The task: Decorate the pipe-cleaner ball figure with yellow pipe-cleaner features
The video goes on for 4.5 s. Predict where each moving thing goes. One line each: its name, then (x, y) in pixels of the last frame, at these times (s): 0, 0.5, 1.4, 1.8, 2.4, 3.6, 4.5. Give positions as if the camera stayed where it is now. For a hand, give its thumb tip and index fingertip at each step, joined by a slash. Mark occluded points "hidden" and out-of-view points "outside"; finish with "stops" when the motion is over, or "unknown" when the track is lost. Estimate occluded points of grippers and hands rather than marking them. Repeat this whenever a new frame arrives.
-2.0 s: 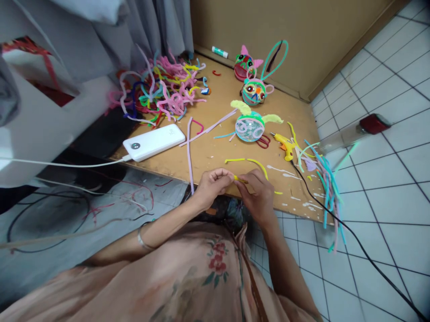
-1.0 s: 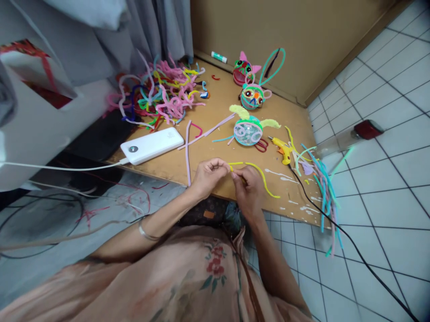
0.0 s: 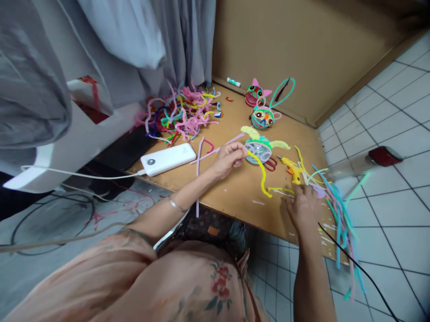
yellow pipe cleaner: (263, 170) (259, 157) (250, 148) (254, 145) (249, 145) (254, 148) (248, 144)
yellow pipe cleaner: (290, 192) (302, 199) stops
left hand: (248, 154)/(243, 155) (249, 141)/(246, 143) (246, 140)/(242, 145) (250, 139)/(246, 148) (247, 147)/(243, 150) (251, 143)/(247, 150) (249, 141)/(243, 147)
right hand: (288, 194)/(290, 185) (275, 157)/(267, 152) (246, 146)/(243, 145) (250, 145)/(246, 143) (251, 146)/(245, 143) stops

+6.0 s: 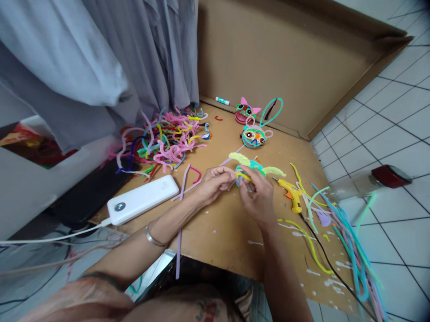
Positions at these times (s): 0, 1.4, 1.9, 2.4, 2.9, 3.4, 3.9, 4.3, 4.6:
yellow pipe cleaner: (243, 176) (236, 179) (233, 176) (241, 181) (246, 183) (237, 180) (243, 179) (248, 179) (249, 181)
right hand: (242, 180)/(236, 170) (238, 182)/(230, 178) (234, 184)/(229, 184) (236, 180)/(234, 179) (241, 182)/(238, 182) (239, 181)/(233, 179) (239, 178)/(238, 174) (243, 179)/(241, 177) (242, 180)/(239, 178)

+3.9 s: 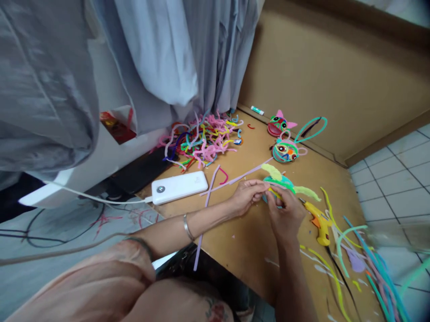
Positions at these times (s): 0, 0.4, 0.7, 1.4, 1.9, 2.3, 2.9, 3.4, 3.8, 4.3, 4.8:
left hand: (273, 185)/(267, 191) (277, 190)/(269, 194) (278, 192)/(269, 195) (268, 184)/(263, 188) (275, 186)/(266, 198) (278, 195)/(267, 200) (271, 185)/(264, 188) (272, 187)/(262, 197) (277, 191)/(264, 197) (275, 187)/(267, 191) (272, 184)/(263, 190)
right hand: (269, 190)/(268, 186) (273, 192)/(271, 190) (272, 193)/(269, 191) (265, 191)/(263, 186) (271, 193)/(271, 191) (270, 197)/(267, 194) (263, 192)/(263, 188) (268, 193)/(266, 195) (269, 195)/(266, 193) (275, 192)/(269, 192) (265, 191)/(265, 186)

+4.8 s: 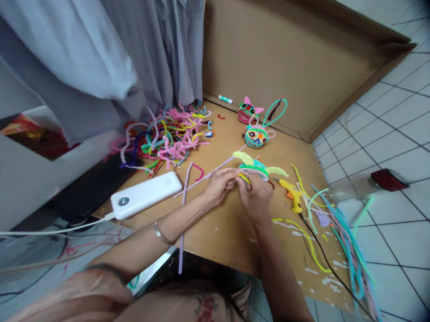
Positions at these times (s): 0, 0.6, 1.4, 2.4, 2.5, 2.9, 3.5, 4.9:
yellow pipe cleaner: (245, 178) (252, 180) (244, 178) (266, 189) (264, 190) (256, 187) (251, 185) (244, 178)
left hand: (243, 171)/(237, 178) (248, 180)/(243, 185) (241, 173)/(236, 175) (259, 189)/(253, 194) (258, 189)/(252, 194) (256, 190)/(250, 192) (250, 180)/(244, 182) (246, 179)/(242, 180)
right hand: (238, 178)/(238, 174) (244, 182)/(241, 180) (240, 180)/(238, 176) (255, 189)/(253, 184) (253, 190)/(250, 186) (260, 190)/(257, 193) (246, 184)/(246, 179) (245, 184)/(241, 183)

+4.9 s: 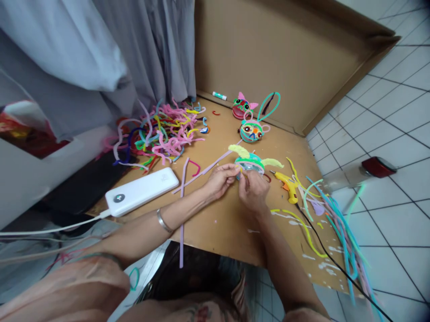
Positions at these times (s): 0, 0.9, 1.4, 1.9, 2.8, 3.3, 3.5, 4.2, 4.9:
yellow pipe cleaner: (241, 170) (250, 173) (244, 170) (251, 175) (245, 170) (247, 174) (250, 175) (252, 176) (243, 171)
right hand: (242, 176)/(238, 176) (243, 173)/(241, 169) (243, 174)/(241, 172) (246, 174)/(244, 174) (250, 173)/(246, 179) (240, 174)/(241, 170) (243, 173)/(242, 170) (244, 175)/(242, 172) (246, 174)/(242, 178)

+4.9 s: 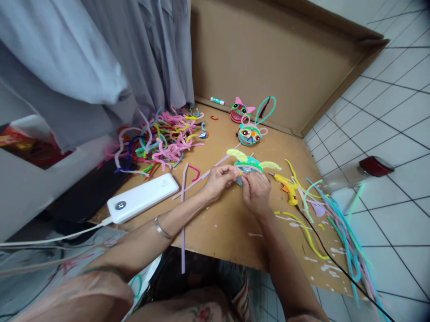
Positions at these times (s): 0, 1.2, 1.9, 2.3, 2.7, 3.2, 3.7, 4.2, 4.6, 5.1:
left hand: (243, 171)/(238, 178) (243, 169)/(233, 181) (246, 171)/(238, 180) (243, 169)/(235, 179) (241, 170)/(236, 178) (241, 170)/(229, 183) (245, 175)/(238, 182) (239, 172)/(235, 176) (238, 170)/(233, 177) (242, 173)/(238, 179)
right hand: (244, 177)/(240, 181) (240, 178)/(238, 174) (242, 178)/(238, 172) (244, 177)/(240, 180) (236, 177)/(237, 173) (237, 178)/(237, 176) (241, 180)/(239, 178) (242, 179)/(239, 181) (238, 179)/(239, 175) (239, 179)/(240, 175)

